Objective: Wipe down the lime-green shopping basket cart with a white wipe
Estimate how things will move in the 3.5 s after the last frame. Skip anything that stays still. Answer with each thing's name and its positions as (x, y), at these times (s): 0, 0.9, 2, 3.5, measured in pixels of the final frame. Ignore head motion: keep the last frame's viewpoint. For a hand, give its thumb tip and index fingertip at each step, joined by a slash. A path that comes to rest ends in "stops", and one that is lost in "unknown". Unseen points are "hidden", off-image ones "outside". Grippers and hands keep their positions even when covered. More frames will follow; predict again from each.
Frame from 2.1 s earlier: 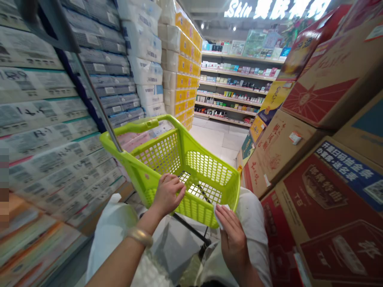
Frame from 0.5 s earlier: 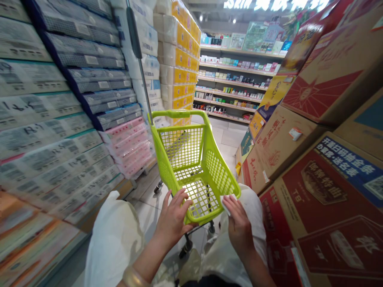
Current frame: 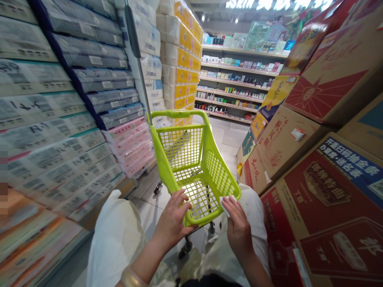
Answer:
white wipe: (226, 205) (202, 214) (224, 202) (222, 202)
left hand: (193, 224)/(192, 211) (191, 223)/(190, 212) (190, 224)/(190, 211) (184, 221)/(180, 213)
right hand: (231, 215)/(220, 202) (210, 227)/(197, 216) (230, 212)/(220, 198) (226, 212)/(217, 199)

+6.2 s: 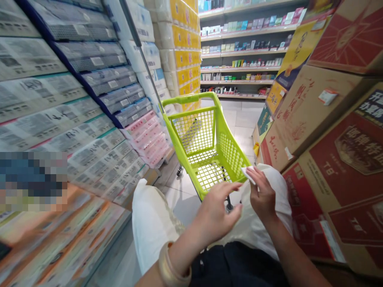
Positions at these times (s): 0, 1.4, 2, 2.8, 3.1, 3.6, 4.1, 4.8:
lime-green shopping basket cart: (203, 147) (204, 147) (202, 146) (202, 147) (202, 147) (198, 149) (196, 149) (194, 151)
white wipe: hidden (233, 180) (220, 185) (212, 187) (225, 185) (220, 179) (208, 190) (201, 194)
left hand: (244, 207)/(248, 187) (205, 200)/(213, 190) (198, 198)/(206, 192) (188, 191)/(189, 193) (183, 190)/(184, 194) (211, 197)/(210, 183) (211, 201)/(206, 202) (203, 204)/(198, 204)

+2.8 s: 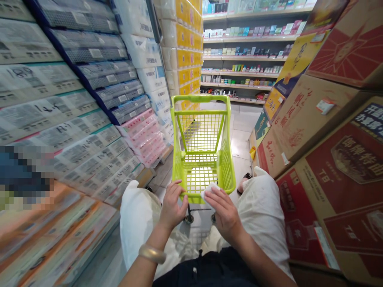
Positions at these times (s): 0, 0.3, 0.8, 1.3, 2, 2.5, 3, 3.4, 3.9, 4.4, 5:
lime-green shopping basket cart: (202, 149) (201, 149) (197, 151) (195, 152) (193, 153) (193, 152) (193, 152) (194, 148) (198, 143) (201, 138) (200, 133)
white wipe: (210, 191) (223, 189) (219, 183) (206, 194) (199, 198) (203, 189) (206, 183) (204, 181) (202, 177) (204, 166) (196, 162)
left hand: (185, 195)/(187, 196) (181, 193)/(181, 197) (209, 201)/(208, 187) (208, 205)/(203, 206) (200, 209)/(195, 208) (201, 207)/(192, 210) (201, 207)/(191, 210) (199, 201)/(191, 204) (201, 189)/(193, 191) (199, 181)/(192, 183) (194, 171)/(188, 173)
right hand: (221, 203)/(207, 194) (231, 200)/(218, 193) (228, 192)/(215, 187) (219, 200)/(205, 199) (207, 207)/(194, 203) (210, 201)/(197, 198) (211, 195)/(198, 192) (210, 192)/(197, 190) (206, 187)/(195, 182) (206, 175)/(196, 172) (201, 166)/(193, 165)

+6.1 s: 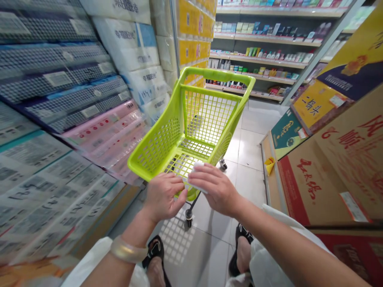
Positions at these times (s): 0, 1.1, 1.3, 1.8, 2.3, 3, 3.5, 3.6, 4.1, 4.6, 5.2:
white wipe: (196, 174) (209, 153) (208, 155) (203, 162) (190, 170) (210, 154) (211, 156) (196, 169) (206, 159) (213, 154) (205, 160)
left hand: (188, 189)/(182, 198) (184, 185)/(182, 194) (185, 186)/(182, 194) (178, 182)/(175, 193) (165, 159)/(172, 170) (195, 183)/(198, 182) (195, 182)/(205, 174) (194, 181)/(204, 175) (193, 184)/(202, 173) stops
right hand: (203, 180)/(190, 178) (212, 163)/(200, 160) (211, 161)/(201, 160) (204, 169)/(193, 168) (191, 180)/(179, 176) (211, 166)/(197, 158) (213, 167)/(199, 158) (207, 175)/(192, 166) (211, 171)/(196, 163) (214, 167)/(200, 158) (212, 172)/(196, 163)

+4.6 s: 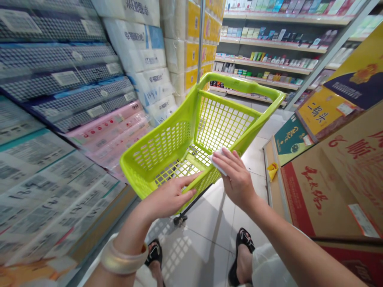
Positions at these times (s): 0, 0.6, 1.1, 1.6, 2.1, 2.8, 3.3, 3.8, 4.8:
white wipe: (219, 159) (211, 165) (221, 158) (204, 172) (205, 169) (209, 165) (222, 155) (237, 147) (216, 160)
left hand: (197, 190)/(206, 177) (197, 190)/(206, 177) (197, 191)/(205, 175) (196, 191)/(205, 178) (195, 191)/(205, 177) (199, 185)/(197, 165) (196, 177)/(195, 173) stops
right hand: (219, 173)/(206, 163) (217, 178)/(202, 169) (221, 171)/(208, 161) (216, 179)/(200, 170) (215, 180)/(198, 173) (219, 172)/(204, 162) (227, 168)/(213, 157) (235, 161)/(222, 149) (225, 169)/(211, 159)

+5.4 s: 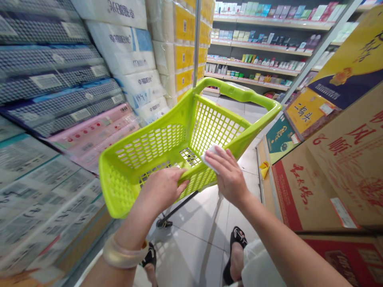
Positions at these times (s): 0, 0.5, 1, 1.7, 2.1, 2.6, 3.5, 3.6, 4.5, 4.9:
lime-green shopping basket cart: (183, 147) (186, 147) (188, 148) (188, 148) (189, 148) (192, 146) (195, 145) (197, 145) (201, 148) (200, 147)
white wipe: (211, 156) (232, 146) (243, 145) (221, 157) (218, 159) (239, 151) (259, 149) (287, 142) (266, 146) (255, 147)
left hand: (186, 180)/(186, 177) (186, 178)/(179, 178) (181, 181)/(177, 178) (206, 180)/(208, 159) (200, 177)/(202, 161) (190, 172)/(192, 163) (195, 175)/(196, 162) (194, 174)/(196, 161) (202, 182)/(208, 161) (201, 180)/(207, 159)
right hand: (217, 168)/(202, 159) (233, 159)/(220, 146) (241, 158)/(230, 145) (233, 165)/(219, 155) (232, 167)/(217, 158) (247, 162)/(233, 153) (262, 159)/(247, 150) (276, 154)/(262, 143) (263, 157)/(246, 145) (256, 158)/(240, 147)

